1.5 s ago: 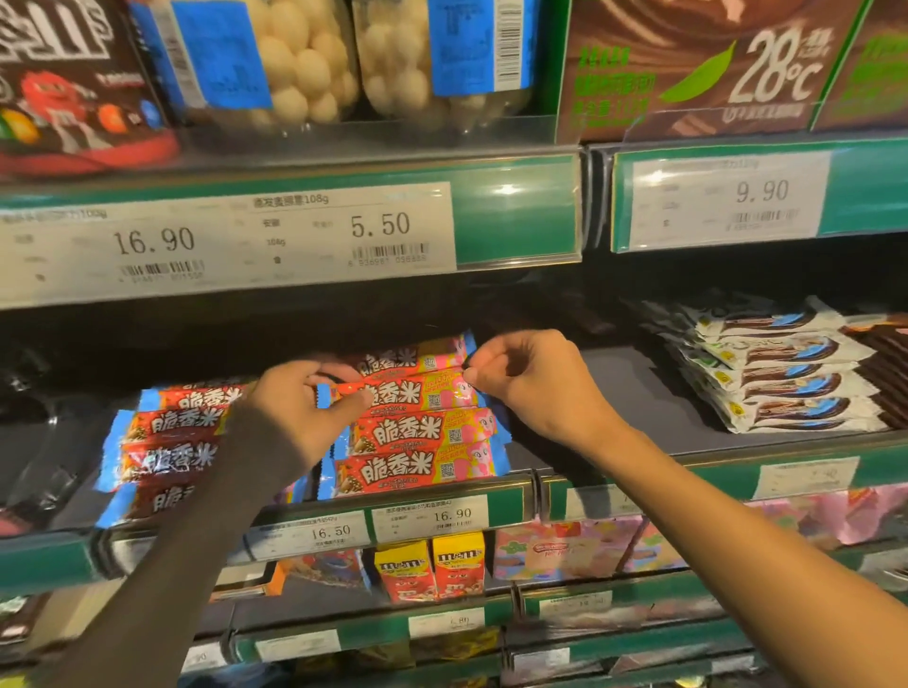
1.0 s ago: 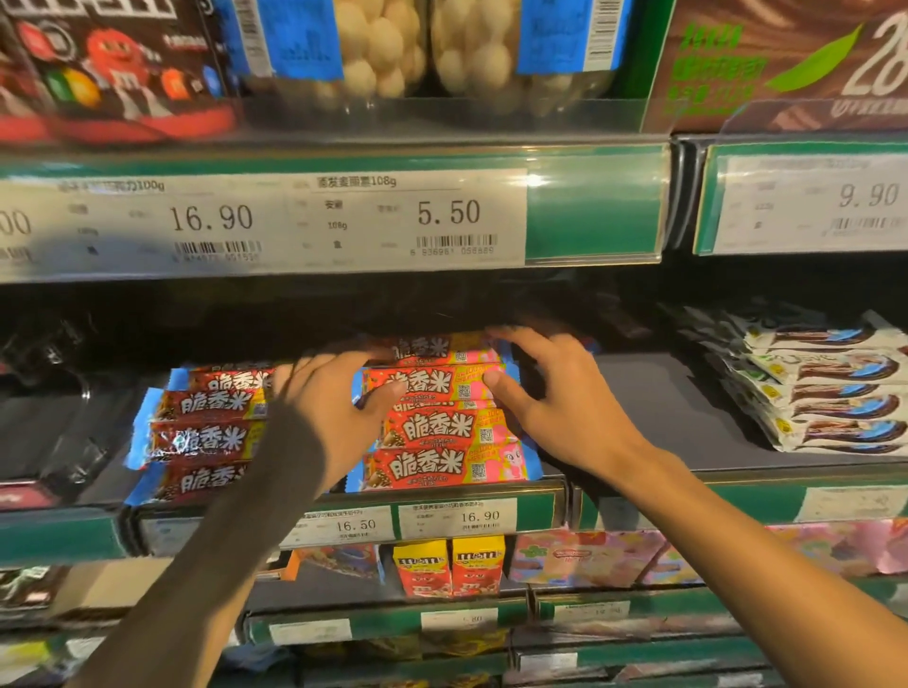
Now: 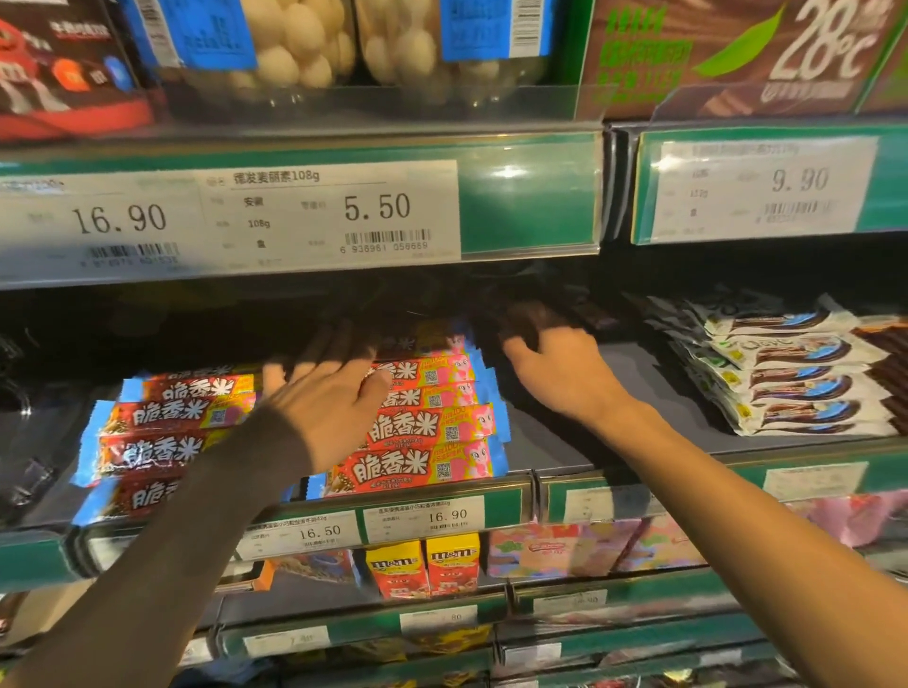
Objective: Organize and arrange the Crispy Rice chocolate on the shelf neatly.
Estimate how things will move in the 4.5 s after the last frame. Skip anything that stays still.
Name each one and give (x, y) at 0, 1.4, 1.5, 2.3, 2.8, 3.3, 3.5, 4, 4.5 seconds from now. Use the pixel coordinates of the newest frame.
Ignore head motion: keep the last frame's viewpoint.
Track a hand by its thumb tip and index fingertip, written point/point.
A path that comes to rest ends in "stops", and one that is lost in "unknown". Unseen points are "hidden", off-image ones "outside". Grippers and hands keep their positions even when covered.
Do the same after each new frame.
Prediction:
orange Crispy Rice bar with blue ends: (546, 315) (429, 337) (364, 336) (222, 378) (203, 379) stops
orange Crispy Rice bar with blue ends: hidden hidden hidden hidden (530, 355) (439, 365) (412, 379) (275, 368) (258, 377)
left hand: (378, 366)/(376, 360) (367, 341)/(388, 346) (293, 344)/(311, 339) (159, 362)/(151, 376) (252, 336)/(258, 320) (412, 331)/(411, 342) (390, 365)/(383, 351) (256, 343)/(220, 365) (213, 364)/(212, 359)
right hand: (507, 333)/(504, 318) (498, 317)/(495, 344) (501, 312)/(501, 333) (512, 350)/(527, 349) (529, 356)/(535, 363) (458, 367)/(457, 358) (434, 380)/(448, 362) (547, 333)/(555, 318) (552, 329)/(584, 314)

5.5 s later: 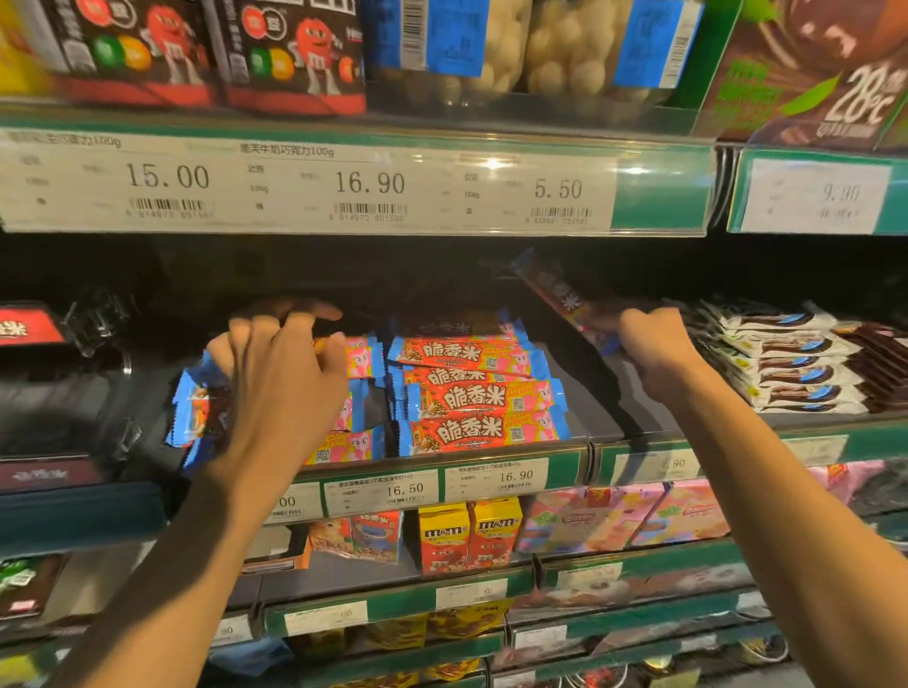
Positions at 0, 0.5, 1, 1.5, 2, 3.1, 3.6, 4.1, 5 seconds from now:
orange Crispy Rice bar with blue ends: (305, 357) (283, 373) stops
orange Crispy Rice bar with blue ends: (565, 301) (467, 343) (473, 354) stops
small Crispy Rice bar: hidden hidden hidden hidden (581, 330) (458, 339) stops
left hand: (329, 337)/(320, 321) (458, 365)/(451, 336) (461, 374)/(453, 348) (461, 369)/(450, 345) (461, 380)/(452, 349) (441, 373)/(445, 352) (452, 367)/(444, 347) stops
right hand: (607, 327)/(601, 328) (495, 332)/(501, 335) (561, 315)/(561, 300) (576, 311)/(594, 314) (582, 355)/(612, 346) (500, 324)/(492, 325) (494, 314)/(484, 314) (473, 282)/(464, 282) (498, 296)/(504, 290)

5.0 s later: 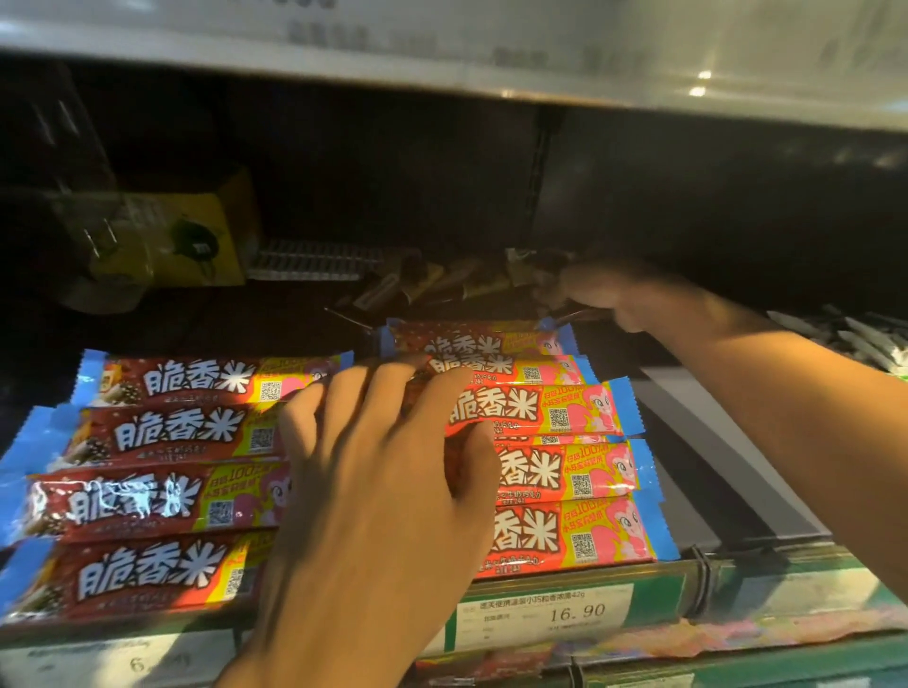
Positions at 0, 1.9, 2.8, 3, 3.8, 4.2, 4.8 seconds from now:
brown and yellow chocolate bar: hidden (418, 379) outside outside outside outside outside
brown and yellow chocolate bar: hidden (707, 414) outside outside outside outside outside
left hand: (483, 424)/(467, 389) (378, 367)/(370, 351) outside outside outside outside outside
right hand: (535, 300)/(542, 292) (710, 418)/(697, 361) outside outside outside outside outside

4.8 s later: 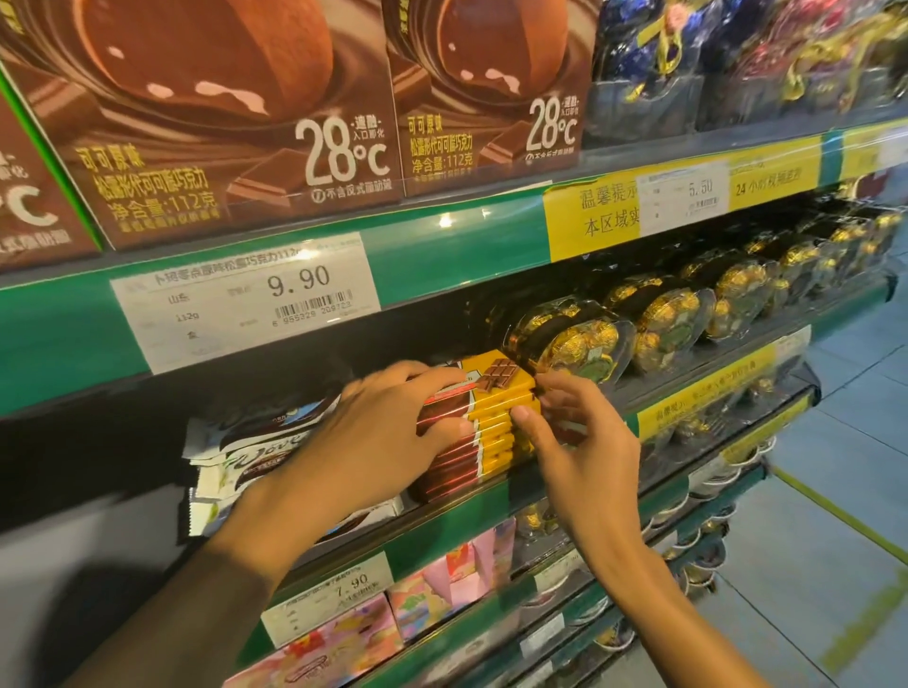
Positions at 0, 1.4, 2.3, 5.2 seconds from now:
white Dove chocolate bar: hidden hidden (6, 433) outside
left hand: (470, 415)/(467, 363) (475, 477)/(465, 357) (277, 417)/(262, 395) outside
right hand: (518, 411)/(537, 382) (491, 455)/(524, 392) (330, 433)/(331, 394) (42, 532)/(32, 546)

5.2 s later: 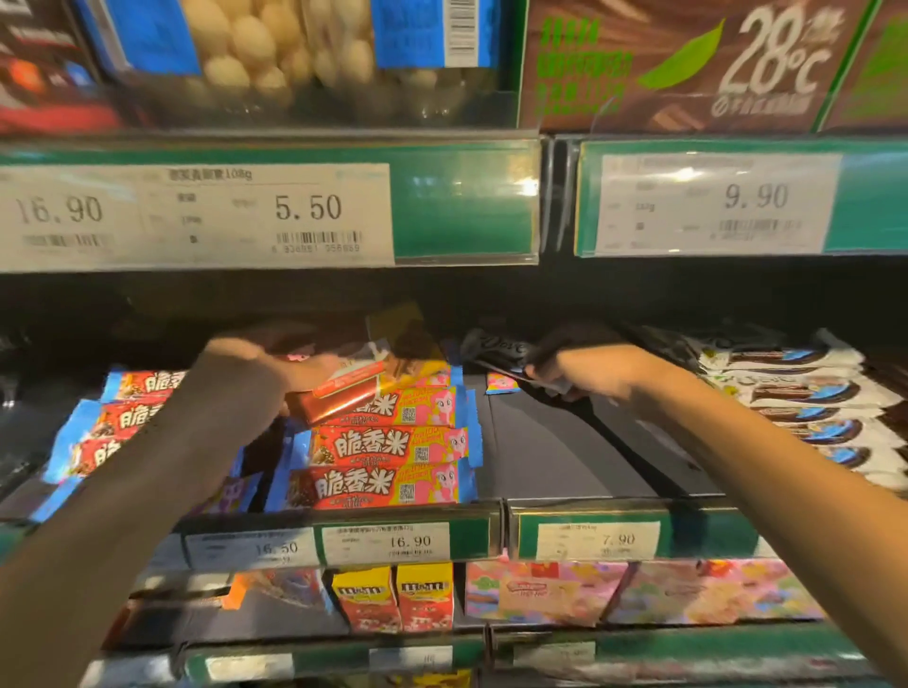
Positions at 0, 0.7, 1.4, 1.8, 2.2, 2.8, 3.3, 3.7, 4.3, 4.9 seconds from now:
brown and yellow chocolate bar: (362, 369) (535, 390) (605, 424) (603, 427) (603, 423) (847, 401) outside outside outside outside
white Dove chocolate bar: (514, 355) (759, 329) (786, 372) (770, 371) (761, 370) stops
left hand: (339, 376)/(324, 371) (508, 389)/(518, 365) (583, 417)/(584, 390) (596, 434)/(579, 397) (580, 423)/(578, 391) (809, 403)/(808, 364) outside outside outside outside
right hand: (542, 383)/(537, 391) (814, 337)/(780, 315) (815, 372)/(797, 348) (799, 414)/(777, 356) (791, 403)/(758, 352) outside outside outside outside outside

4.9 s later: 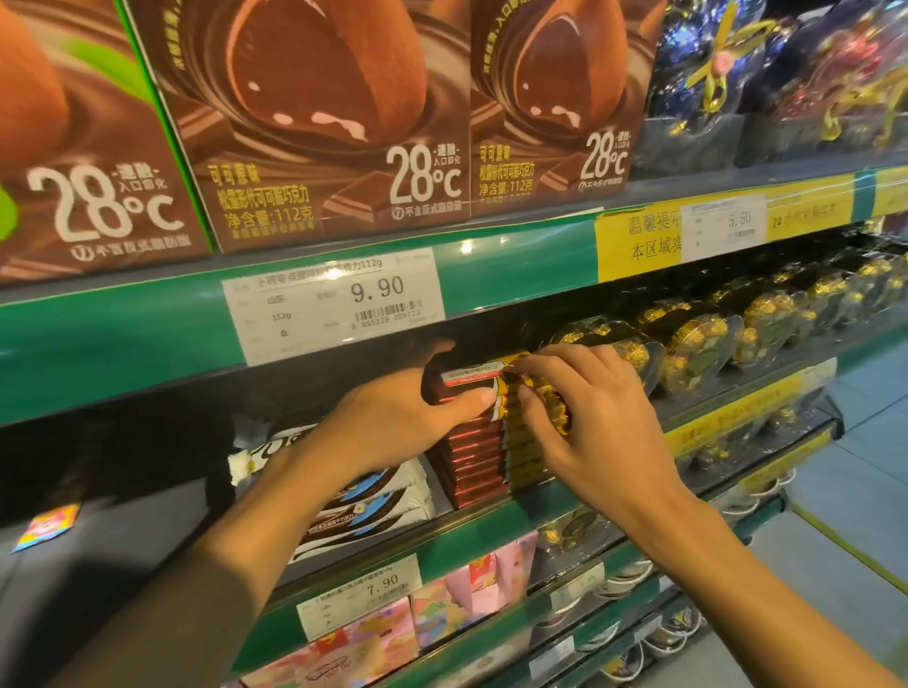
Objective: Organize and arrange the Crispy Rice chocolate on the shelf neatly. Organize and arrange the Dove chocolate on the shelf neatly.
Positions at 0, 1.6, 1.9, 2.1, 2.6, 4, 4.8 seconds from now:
small Crispy Rice bar: (48, 525) (78, 512) (52, 466) outside outside hidden hidden
right hand: (526, 389)/(524, 366) (61, 547)/(83, 511) (76, 488)/(50, 496) outside outside unknown

